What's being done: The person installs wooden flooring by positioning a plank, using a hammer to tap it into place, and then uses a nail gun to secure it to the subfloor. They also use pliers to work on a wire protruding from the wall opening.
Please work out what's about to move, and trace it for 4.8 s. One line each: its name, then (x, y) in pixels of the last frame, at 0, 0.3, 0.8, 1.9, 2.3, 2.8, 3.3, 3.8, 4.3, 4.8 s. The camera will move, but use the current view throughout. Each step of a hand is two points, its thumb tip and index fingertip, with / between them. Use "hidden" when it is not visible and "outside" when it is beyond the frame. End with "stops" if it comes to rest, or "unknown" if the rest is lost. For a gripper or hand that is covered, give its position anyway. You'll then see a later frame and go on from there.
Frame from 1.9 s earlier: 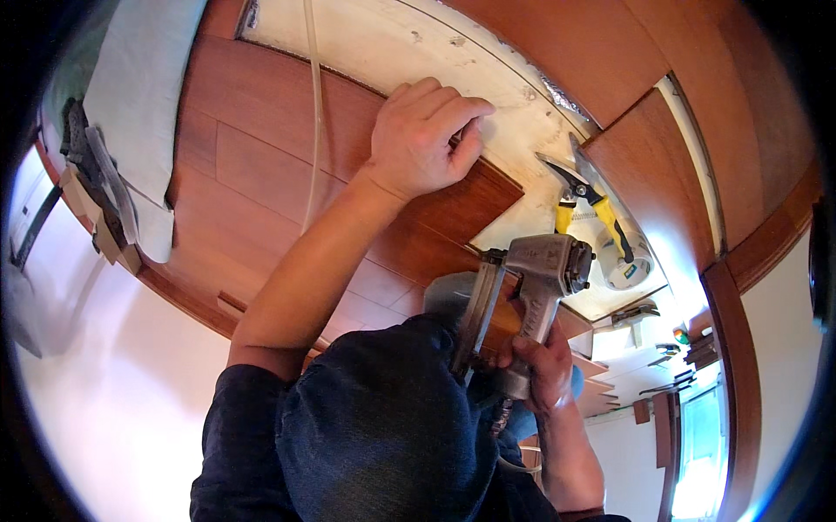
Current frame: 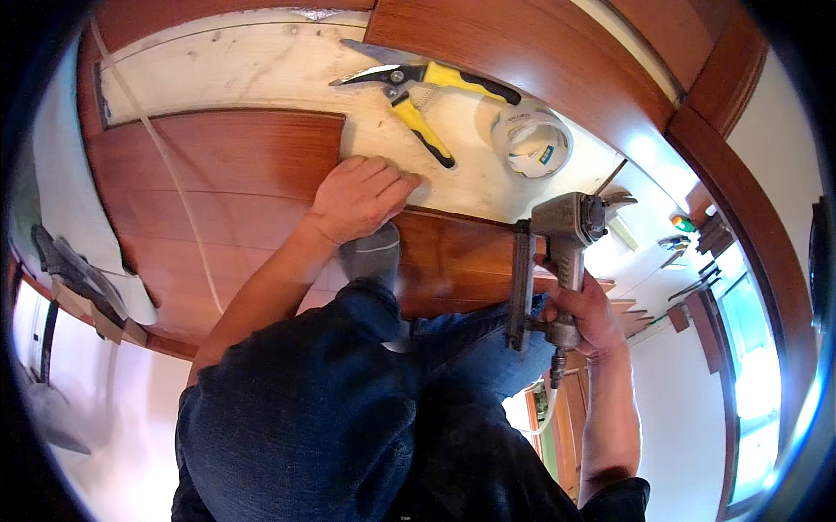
silver nail gun: (559, 254) (577, 256) (599, 281) (563, 388) (540, 358) (535, 349) (532, 348) (539, 360) (489, 333) (502, 335)
left hand: (400, 200)/(418, 179) (396, 192)/(414, 173) (391, 186)/(406, 172) (326, 268)/(331, 231) (303, 226)/(301, 211) (290, 220)/(289, 212) (267, 227)/(263, 217) (271, 203)/(265, 191) (322, 224)/(312, 199) (427, 209)/(432, 194)
right hand: (551, 295)/(545, 262) (574, 295)/(564, 263) (590, 315)/(589, 289) (548, 404)/(556, 390) (536, 372)/(541, 358) (534, 367)/(541, 345) (529, 365)/(535, 341) (518, 364)/(530, 361) (474, 322)/(492, 331) (491, 327)/(506, 328)

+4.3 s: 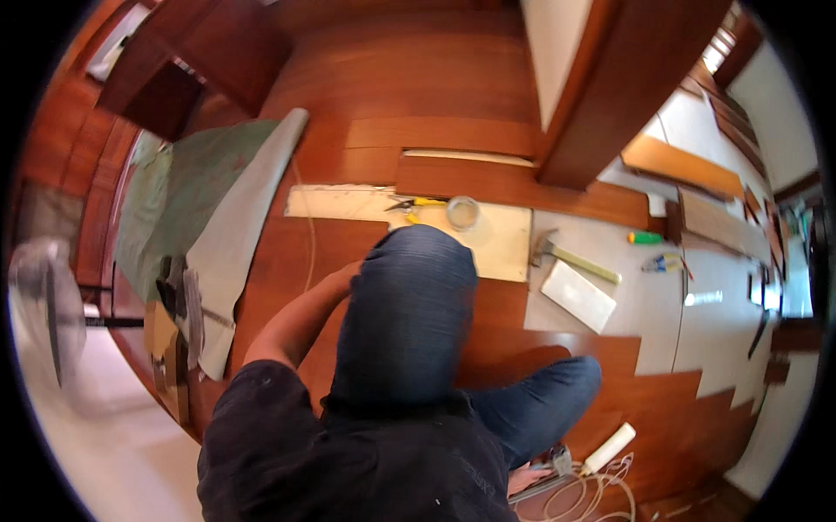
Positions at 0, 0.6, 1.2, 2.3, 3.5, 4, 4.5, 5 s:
silver nail gun: (549, 472) (566, 473) hidden hidden hidden hidden hidden (553, 461)
yellow-handled snips: (415, 206) (415, 206) (415, 206) (425, 210) (374, 208) stops
notched wooden plank: (509, 185) (509, 185) (509, 185) (509, 185) (522, 192) (521, 200) (516, 197) (516, 205)
left hand: (378, 283)/(376, 281) (433, 274)/(436, 270) (438, 238)/(445, 219) (425, 219)/(424, 206) (451, 212)/(475, 171) (449, 221)/(475, 180) (418, 220)/(435, 172) (384, 214)/(394, 181)
right hand: (529, 463)/(551, 471) (549, 464)/(568, 465) (577, 386)/(601, 387) (576, 387)/(601, 386) (571, 383)/(598, 384) (571, 382)/(597, 384) (578, 367)/(604, 355) (576, 323)/(597, 293)

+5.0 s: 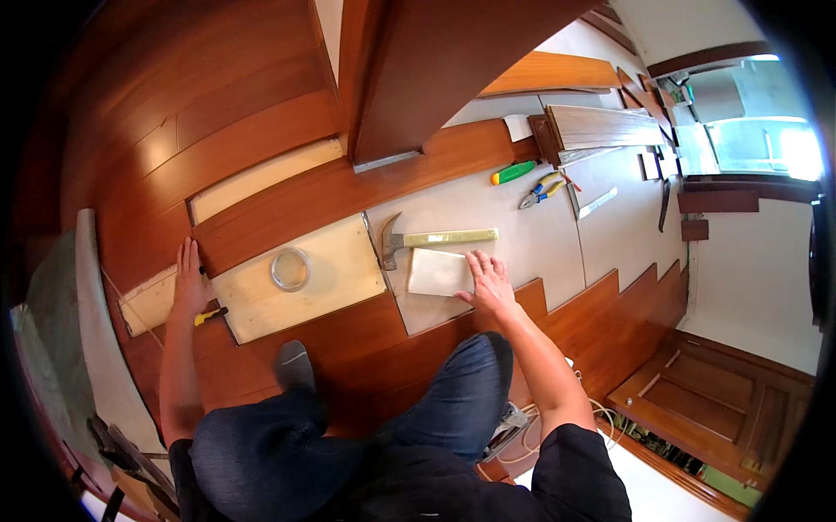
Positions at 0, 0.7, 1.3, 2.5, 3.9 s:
notched wooden plank: (340, 191) (331, 187) (343, 193) (331, 194) (314, 192)
claw hammer: (431, 239) (431, 239) (423, 240) (428, 258) (431, 251)
white rectangular block: (441, 274) (444, 298) stops
left hand: (207, 279)/(196, 238) (224, 244)/(215, 240) (212, 262)/(209, 262) (218, 260)/(221, 265) (219, 258)/(220, 258)
right hand: (464, 294)/(474, 254) (452, 297)/(461, 266) (470, 240)/(466, 226) (463, 289)/(472, 279) (470, 278)/(481, 267)

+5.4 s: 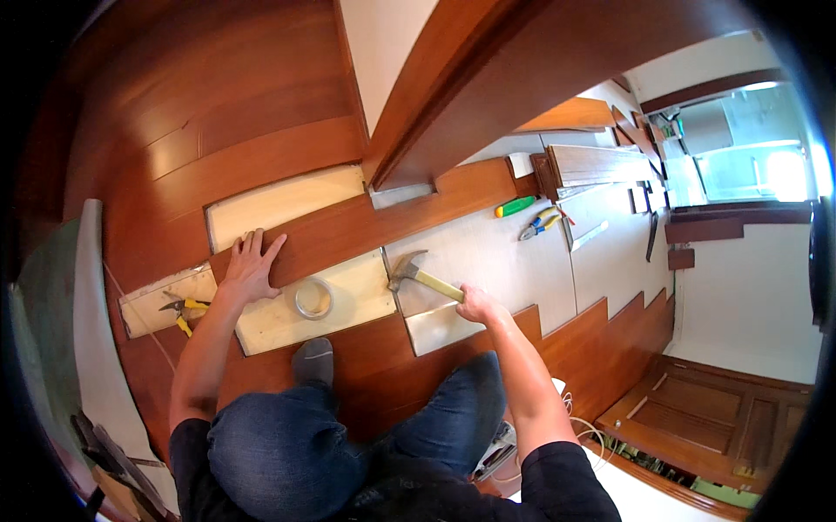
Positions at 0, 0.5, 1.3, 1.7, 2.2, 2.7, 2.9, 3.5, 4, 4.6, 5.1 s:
notched wooden plank: (366, 223) (372, 229) (353, 274) (353, 278) (344, 270) (346, 296) (344, 307) (329, 312) (331, 338) (506, 288) (499, 265)
claw hammer: (430, 281) (429, 282) (511, 253) (511, 253) (511, 253) (513, 269) (514, 271) (462, 343) (462, 343) hidden hidden
left hand: (278, 294)/(282, 233) (279, 310)/(284, 247) (227, 365)/(222, 305) (226, 366)/(228, 304) (218, 357)/(214, 295) (250, 384)/(245, 331) (258, 390)/(251, 341) (259, 390)/(251, 341) (247, 403)/(237, 361) (182, 331)/(170, 329) (189, 329)/(189, 329)
right hand: (462, 304)/(464, 294) (460, 311)/(462, 300) (513, 220)/(524, 214) (500, 168)/(505, 155) (502, 164)/(507, 152) (525, 304)/(534, 294) (525, 299)/(529, 294) (465, 281)/(472, 274) (456, 304)/(435, 293) (573, 369)/(563, 357) (543, 351)/(528, 342)

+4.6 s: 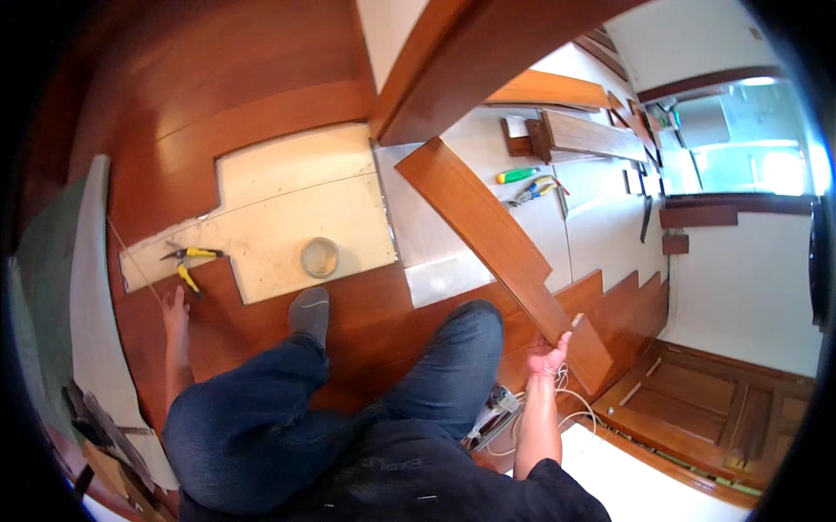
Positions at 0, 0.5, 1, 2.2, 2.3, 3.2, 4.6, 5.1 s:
yellow-handled snips: (187, 260) (187, 260) (191, 253) (202, 287) (198, 287) (178, 257) (186, 252) (182, 270)
notched wooden plank: (503, 251) (497, 233) (492, 221) (415, 202) stops
thin translucent hose: (137, 265) (137, 265) (137, 265) (131, 308) (131, 308) (129, 329) stops
left hand: (181, 287)/(169, 287) (188, 283)/(188, 286) (207, 259)/(206, 259) (158, 340)/(156, 333) (147, 345)/(145, 339) (185, 257)/(188, 255) (199, 245)/(209, 254) (192, 269)/(202, 276)
right hand: (570, 332)/(560, 321) (540, 319)/(524, 311) (524, 294)/(506, 300) (213, 266)/(207, 287) (210, 267)/(204, 288) (196, 241)/(183, 258) (206, 234)/(193, 252) (201, 255)/(191, 275)

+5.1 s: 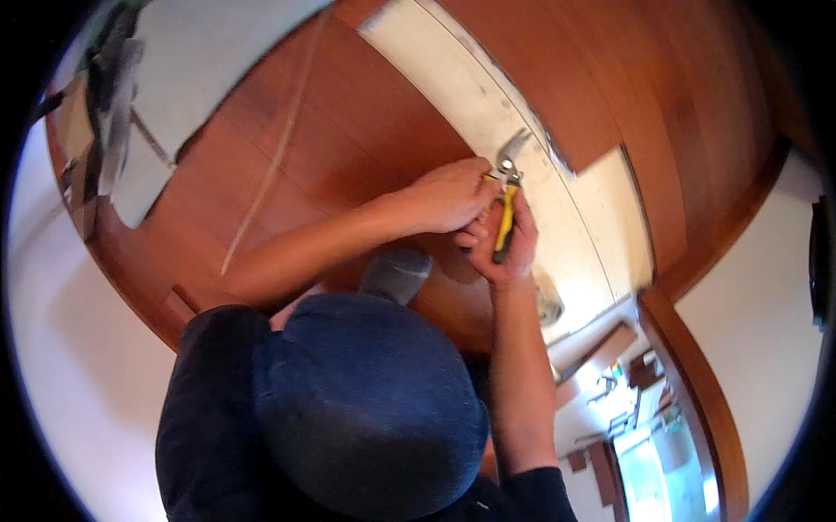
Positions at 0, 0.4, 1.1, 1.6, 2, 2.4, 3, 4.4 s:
yellow-handled snips: (506, 189) (443, 86) (428, 79) (425, 54) (437, 53) (424, 59) (581, 218) (618, 247)
left hand: (494, 179)/(483, 185) (441, 80)/(436, 95) (425, 72)/(414, 83) (424, 44)/(415, 62) (431, 43)/(420, 57) (419, 50)/(413, 73) (508, 200)/(501, 196) (512, 185)/(513, 180)
right hand: (520, 189)/(489, 184) (462, 78)/(428, 82) (451, 78)/(423, 82) (447, 39)/(412, 48) (457, 46)/(425, 52) (438, 46)/(409, 56) (596, 223)/(568, 208) (632, 248)/(611, 233)

